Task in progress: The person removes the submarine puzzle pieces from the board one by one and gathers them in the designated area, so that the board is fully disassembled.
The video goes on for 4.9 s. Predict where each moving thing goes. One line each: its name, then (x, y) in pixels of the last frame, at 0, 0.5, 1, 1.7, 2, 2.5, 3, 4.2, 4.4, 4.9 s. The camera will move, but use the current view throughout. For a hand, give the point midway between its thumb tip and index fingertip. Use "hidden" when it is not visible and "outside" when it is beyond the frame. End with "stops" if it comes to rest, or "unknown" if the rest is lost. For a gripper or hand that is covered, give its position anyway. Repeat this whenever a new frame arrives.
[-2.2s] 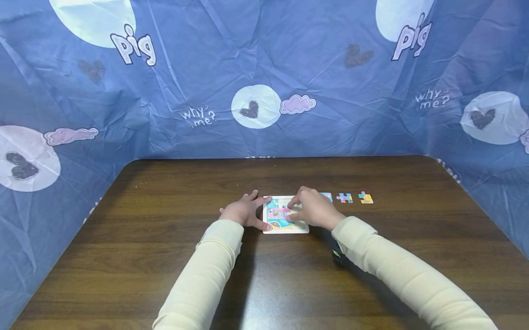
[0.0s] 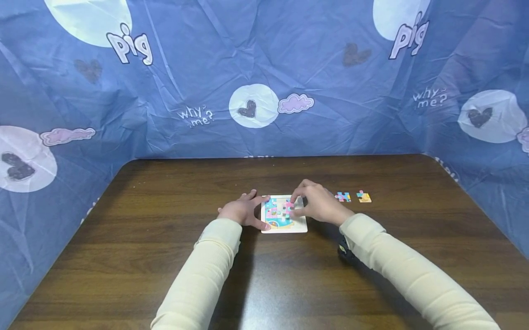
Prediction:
pink puzzle piece: (288, 208) (298, 206) (314, 201) (338, 204) (346, 210) (350, 214) stops
right hand: (287, 207) (297, 204) (312, 202) (335, 204) (341, 208) (345, 213) (345, 214) (338, 202) (332, 203) (313, 205)

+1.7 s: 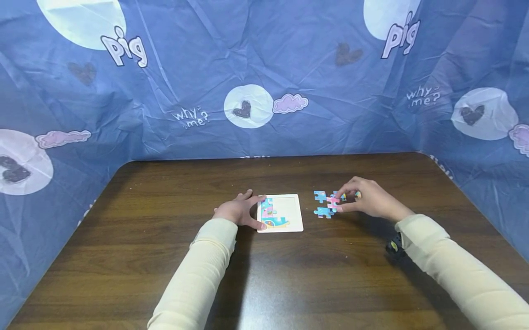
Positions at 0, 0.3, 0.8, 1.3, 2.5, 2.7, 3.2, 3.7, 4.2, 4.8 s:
pink puzzle piece: (333, 203) (340, 208) (345, 213) stops
right hand: (330, 203) (337, 207) (340, 212) (341, 213) (334, 201) (327, 201) (309, 205) (292, 209) (282, 216) (277, 221)

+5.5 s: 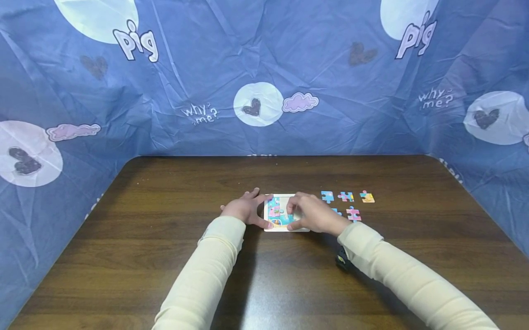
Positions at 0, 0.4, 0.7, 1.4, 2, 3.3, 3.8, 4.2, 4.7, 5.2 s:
teal puzzle piece with a yellow edge: (286, 221) (288, 220) (290, 217) (290, 216) (297, 210) (353, 203) (366, 207) (374, 212) (376, 215) (376, 216)
right hand: (285, 220) (287, 220) (289, 217) (289, 216) (296, 209) (346, 202) (360, 206) (367, 210) stops

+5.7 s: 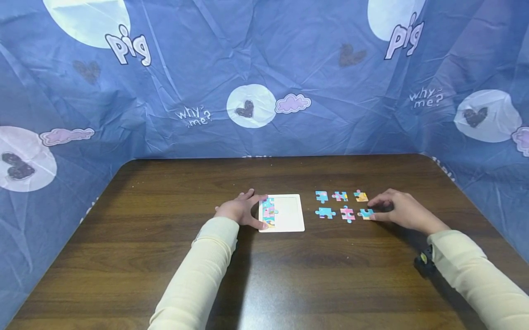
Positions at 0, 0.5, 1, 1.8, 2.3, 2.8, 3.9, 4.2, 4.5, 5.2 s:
right hand: (360, 210) (345, 202) (323, 195) (288, 197) (272, 204) (268, 206) (271, 208) (272, 205) (273, 203) (278, 203)

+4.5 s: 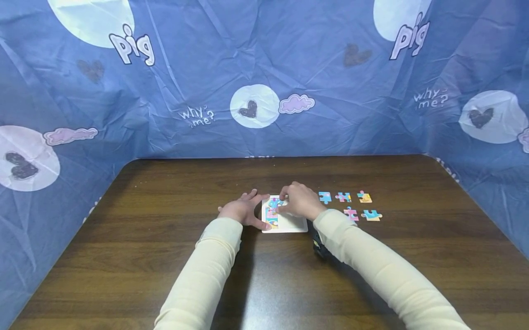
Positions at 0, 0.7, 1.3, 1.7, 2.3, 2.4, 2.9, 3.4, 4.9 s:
blue corner puzzle piece with a pink spot: (276, 204) (282, 204) (300, 204) (316, 207) (328, 218) (329, 221) (330, 229) stops
right hand: (276, 204) (282, 204) (299, 202) (314, 205) (326, 217) (327, 219) (328, 228) (328, 225) (277, 209)

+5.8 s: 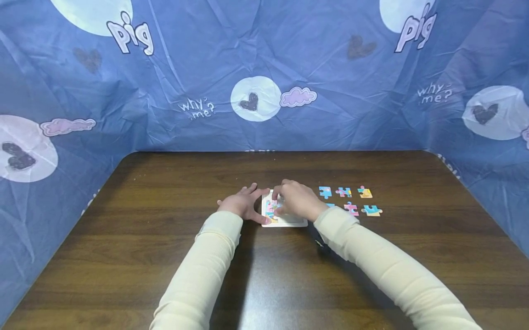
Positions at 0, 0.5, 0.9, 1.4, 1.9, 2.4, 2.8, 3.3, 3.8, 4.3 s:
pink and blue edge puzzle piece: (272, 205) (274, 206) (281, 203) stops
right hand: (272, 206) (271, 207) (281, 204) stops

